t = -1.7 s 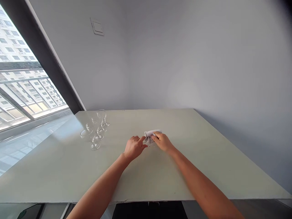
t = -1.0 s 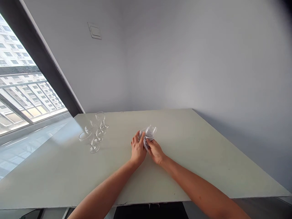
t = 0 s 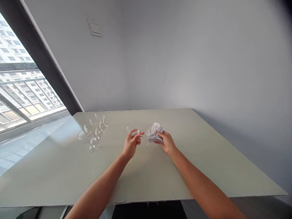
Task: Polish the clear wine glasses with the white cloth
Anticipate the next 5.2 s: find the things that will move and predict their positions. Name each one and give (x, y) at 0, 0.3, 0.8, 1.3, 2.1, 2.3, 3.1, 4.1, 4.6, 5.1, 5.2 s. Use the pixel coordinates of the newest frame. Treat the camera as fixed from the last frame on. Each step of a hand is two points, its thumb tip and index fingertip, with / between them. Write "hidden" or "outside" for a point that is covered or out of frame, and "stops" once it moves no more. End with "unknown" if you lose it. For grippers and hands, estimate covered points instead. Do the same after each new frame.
white cloth: (154, 133) (140, 148) (139, 155) (144, 159) (144, 159) (144, 159) (144, 159) (153, 152) (145, 141) (145, 149) (146, 150)
clear wine glass: (135, 133) (134, 133) (126, 132) (130, 136) (187, 119) (192, 117) stops
clear wine glass: (88, 141) (88, 141) (88, 141) (88, 141) (88, 141) (88, 141) (88, 141) (99, 136) (140, 133) (143, 139) (145, 137)
left hand: (139, 134)/(138, 131) (137, 133)/(139, 136) (132, 131)/(130, 128) unknown
right hand: (156, 133)/(156, 134) (144, 150)/(140, 147) (138, 152)/(138, 151) (141, 139)/(140, 137) (183, 123)/(184, 124) (187, 123)/(187, 124) (144, 145)/(148, 150) (157, 136)/(155, 137) (149, 132)/(148, 129) (146, 141)/(144, 140) (149, 138)/(146, 138)

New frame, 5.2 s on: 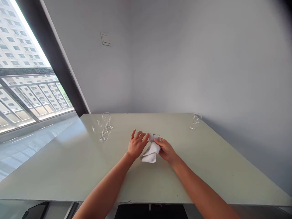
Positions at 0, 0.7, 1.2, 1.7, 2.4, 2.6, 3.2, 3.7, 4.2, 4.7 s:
white cloth: (151, 151) (155, 153) (153, 154) (156, 137) (162, 139) (156, 146) (156, 146) (159, 136) (160, 141) (154, 144)
clear wine glass: (150, 139) (151, 141) (150, 142) (148, 144) (148, 134) (149, 137) (150, 143) (149, 135) (156, 144) (151, 135)
left hand: (145, 140)/(150, 134) (150, 144)/(149, 138) (149, 145)/(147, 140) (145, 143)/(146, 148) (145, 140)/(143, 137) (146, 141)/(145, 136) (151, 145)/(150, 143) (144, 140)/(143, 139) (155, 149)/(154, 141) (147, 144)/(147, 133)
right hand: (154, 140)/(151, 140) (155, 143)/(152, 141) (154, 143)/(152, 142) (158, 143)/(151, 143) (166, 132)/(163, 132) (165, 132)/(159, 138) (158, 142)/(157, 147) (156, 143)/(155, 138) (163, 132)/(160, 137) (151, 141)/(148, 140)

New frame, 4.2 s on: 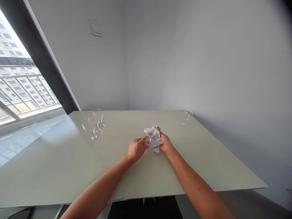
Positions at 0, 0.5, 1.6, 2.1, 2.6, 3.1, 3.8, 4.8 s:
white cloth: (154, 138) (148, 141) (144, 143) (144, 146) (144, 152) (148, 159) (149, 160) (145, 171)
clear wine glass: (150, 141) (145, 132) (135, 134) (133, 134) (129, 132) (129, 132) hidden (133, 133)
left hand: (149, 146)/(148, 138) (141, 141)/(141, 130) (139, 134)/(139, 136) (138, 134)/(132, 130) (136, 133)/(128, 129) (137, 134)/(129, 129) unknown
right hand: (157, 129)/(154, 133) (145, 138)/(142, 137) (144, 149)/(144, 143) (147, 136)/(139, 140) (141, 145)/(148, 151) (144, 156)/(153, 155) (143, 156)/(152, 157) (146, 142)/(146, 147)

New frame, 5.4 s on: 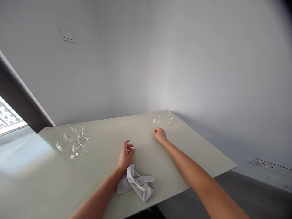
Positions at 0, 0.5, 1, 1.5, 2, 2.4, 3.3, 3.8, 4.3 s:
white cloth: (136, 183) (136, 183) (136, 183) (128, 168) (130, 159) (131, 156) (125, 152) (142, 146) (138, 153)
clear wine glass: (156, 124) (165, 118) (162, 119) stops
clear wine glass: (69, 148) (69, 148) (69, 148) (69, 148) (74, 145) (116, 144) (128, 154) (136, 151) (132, 142)
left hand: (134, 149)/(130, 141) (133, 149)/(129, 142) (116, 142)/(112, 137) (71, 151)/(52, 158) (82, 145)/(73, 146) (115, 141)/(110, 136) (133, 152)/(133, 148) (134, 154)/(135, 147) (129, 148)/(128, 143)
right hand: (153, 131)/(154, 134) (162, 124)/(162, 126) (147, 141)/(149, 148) (131, 167)/(136, 166) (134, 156)/(138, 157) (135, 154)/(138, 156) (133, 158)/(131, 149) (140, 136)/(144, 143) (136, 145)/(135, 145)

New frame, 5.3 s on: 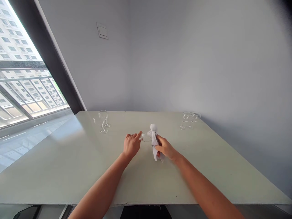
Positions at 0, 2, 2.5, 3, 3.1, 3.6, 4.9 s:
white cloth: (155, 143) (160, 131) (155, 135) (150, 137) (148, 140) (148, 152) (151, 141)
clear wine glass: (147, 137) (149, 135) (149, 140) (151, 132) (152, 132) (145, 136) (136, 131)
left hand: (138, 138)/(142, 133) (144, 139)/(144, 145) (148, 145)/(147, 147) (146, 140)/(148, 133) (146, 141)/(148, 132) (148, 141)/(149, 133) (143, 134)/(143, 136)
right hand: (156, 146)/(151, 140) (164, 135)/(161, 133) (155, 138)/(151, 136) (154, 138)/(150, 137) (151, 140)/(148, 140) (151, 143)/(150, 145) (153, 139)/(151, 140)

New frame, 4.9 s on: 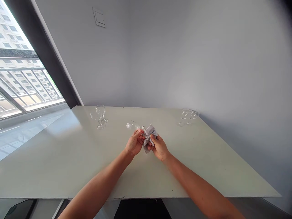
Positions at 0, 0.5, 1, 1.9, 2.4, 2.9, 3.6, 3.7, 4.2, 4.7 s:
white cloth: (150, 137) (146, 146) (148, 158) (148, 158) (148, 158) (143, 160) (154, 143) (158, 140) (147, 148) (154, 148)
clear wine glass: (135, 127) (136, 129) (136, 128) (176, 117) stops
clear wine glass: (97, 119) (97, 119) (97, 119) (97, 119) (97, 119) (97, 119) (135, 121) (139, 125) (143, 138) (147, 139)
left hand: (141, 130)/(141, 132) (144, 133)/(141, 130) (143, 133)/(138, 128) (150, 141)/(152, 142) (143, 133)/(144, 132) (106, 121)/(94, 122) (135, 127)/(131, 121) (138, 130)/(135, 123) (142, 140)/(145, 132) (147, 142)/(146, 139)
right hand: (151, 135)/(149, 136) (149, 137)/(146, 144) (147, 139)/(146, 137) (173, 123)/(172, 124) (172, 122)/(172, 123) (144, 152)/(143, 151) (158, 135)/(158, 135) (161, 133)/(162, 133) (146, 147)/(144, 145) (154, 143)/(152, 146)

